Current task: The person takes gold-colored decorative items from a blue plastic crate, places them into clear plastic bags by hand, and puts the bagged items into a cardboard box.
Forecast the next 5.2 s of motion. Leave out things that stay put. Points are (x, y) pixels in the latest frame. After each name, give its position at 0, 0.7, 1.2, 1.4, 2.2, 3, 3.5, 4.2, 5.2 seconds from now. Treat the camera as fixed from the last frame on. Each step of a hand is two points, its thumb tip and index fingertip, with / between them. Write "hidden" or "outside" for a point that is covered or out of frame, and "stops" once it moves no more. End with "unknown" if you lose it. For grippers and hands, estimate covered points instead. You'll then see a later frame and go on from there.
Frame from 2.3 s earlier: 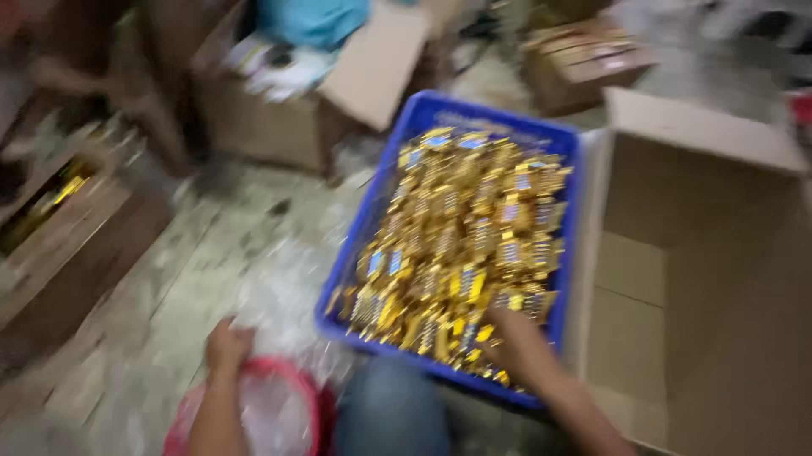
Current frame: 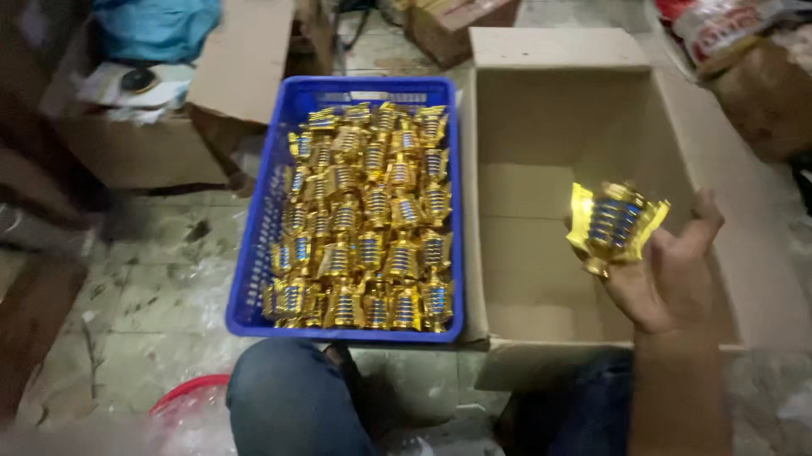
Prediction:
gold trophy ornament with blue stripes: (614, 225) (514, 309) (519, 326) (535, 304) (489, 245) (486, 272) (480, 250) (488, 255) (475, 202)
clear plastic bag: hidden (460, 286) (445, 266) (446, 255) (479, 223) (488, 240) (482, 244) (497, 253) (471, 170)
right hand: (694, 193)/(603, 185) (505, 348)/(495, 286) (508, 357)/(485, 317) (524, 331)/(504, 292) (483, 271)/(491, 214) (466, 289)/(484, 258) (472, 257)/(502, 256) (505, 242)/(503, 231) (486, 227)/(496, 180)

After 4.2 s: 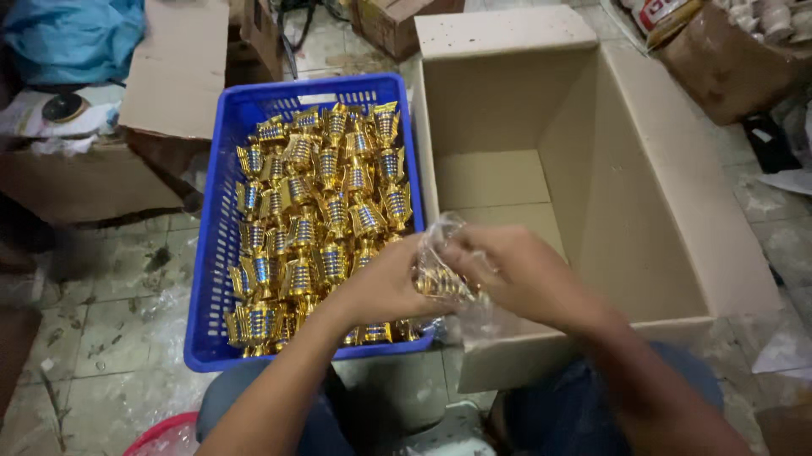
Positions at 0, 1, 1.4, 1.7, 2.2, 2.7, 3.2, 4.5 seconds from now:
gold trophy ornament with blue stripes: (441, 275) (422, 221) (442, 214) (454, 210) (428, 234) (416, 250) (413, 261) (440, 280)
clear plastic bag: (450, 272) (414, 187) (434, 172) (440, 164) (425, 219) (419, 240) (416, 241) (441, 246)
left hand: (463, 310)/(466, 256) (381, 200)/(400, 203) (405, 226)/(401, 201) (402, 219)/(407, 206) (423, 252)/(405, 200) (409, 242)/(409, 222) (412, 248)/(412, 231) (466, 258)/(446, 234)
right hand: (457, 259)/(455, 247) (435, 247)/(443, 194) (468, 205)/(461, 196) (483, 192)/(452, 187) (436, 254)/(442, 224) (463, 223)/(458, 211) (457, 239)/(453, 180) (451, 234)/(456, 204)

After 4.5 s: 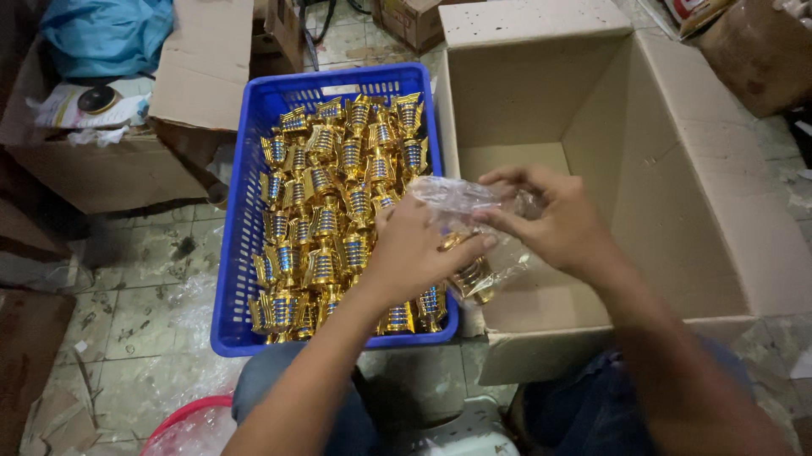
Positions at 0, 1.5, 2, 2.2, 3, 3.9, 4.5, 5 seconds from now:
gold trophy ornament with blue stripes: (467, 266) (470, 282) (476, 278) (452, 260) hidden (450, 281) (464, 293) (438, 254)
clear plastic bag: (469, 232) (471, 269) (476, 263) (452, 256) (461, 245) (449, 266) (461, 274) (437, 232)
left hand: (497, 243)/(474, 219) (423, 260)/(447, 221) (409, 245)/(389, 228) (419, 275)/(375, 250) (446, 263)/(460, 283) (437, 258)/(433, 281) (445, 250)/(452, 273) (433, 235)/(430, 242)
right hand: (479, 220)/(484, 189) (538, 271)/(496, 258) (533, 236)/(517, 209) (500, 263)/(507, 257) (447, 280)/(458, 301) (452, 257)/(459, 231) (472, 251)/(460, 223) (455, 248)/(432, 224)

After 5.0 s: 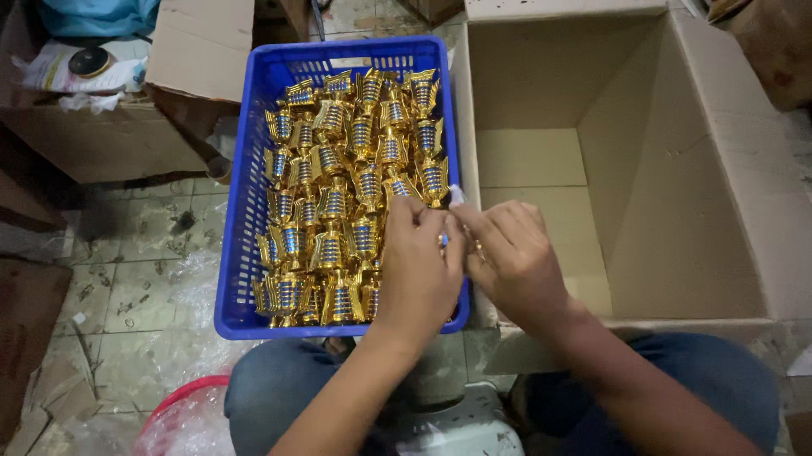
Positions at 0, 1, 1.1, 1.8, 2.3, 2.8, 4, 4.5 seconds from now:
gold trophy ornament with blue stripes: (457, 244) (490, 235) (489, 234) (488, 236) (488, 239) (489, 202) (474, 209) (480, 217)
clear plastic bag: (457, 222) (502, 236) (496, 229) (491, 232) (490, 233) (493, 193) (471, 208) (477, 212)
left hand: (453, 224)/(448, 231) (491, 211)/(485, 213) (493, 207)/(485, 211) (480, 210)/(493, 226) (479, 207)/(488, 215) (464, 195)/(457, 204) (429, 184)/(435, 204) (444, 186)/(458, 196)
right hand: (474, 238)/(453, 214) (499, 222)/(494, 189) (500, 236)/(501, 200) (497, 230)/(486, 204) (494, 215)/(490, 208) (538, 175)/(538, 181) (506, 187)/(504, 197) (519, 181)/(507, 193)

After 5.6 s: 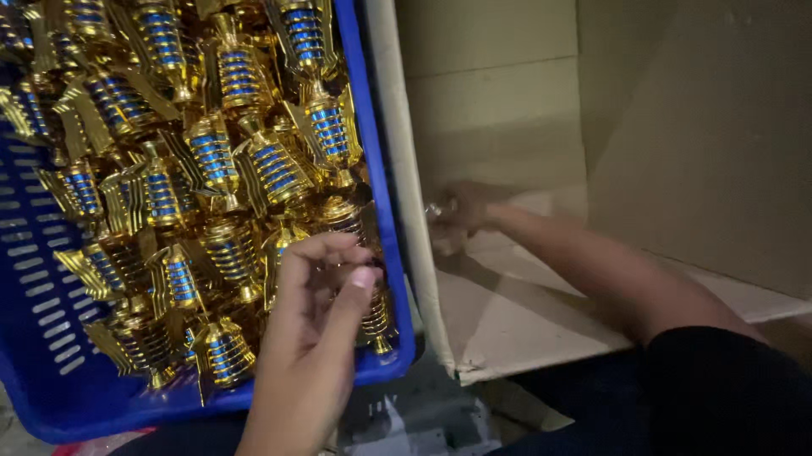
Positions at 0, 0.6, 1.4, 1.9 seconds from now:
left hand: (361, 276)/(356, 247) (354, 278)/(356, 254) (353, 272)/(356, 253) (411, 346)/(433, 316)
right hand: (436, 215)/(442, 206) (425, 238)/(422, 226) (429, 238)/(428, 212) (511, 216)/(506, 162)

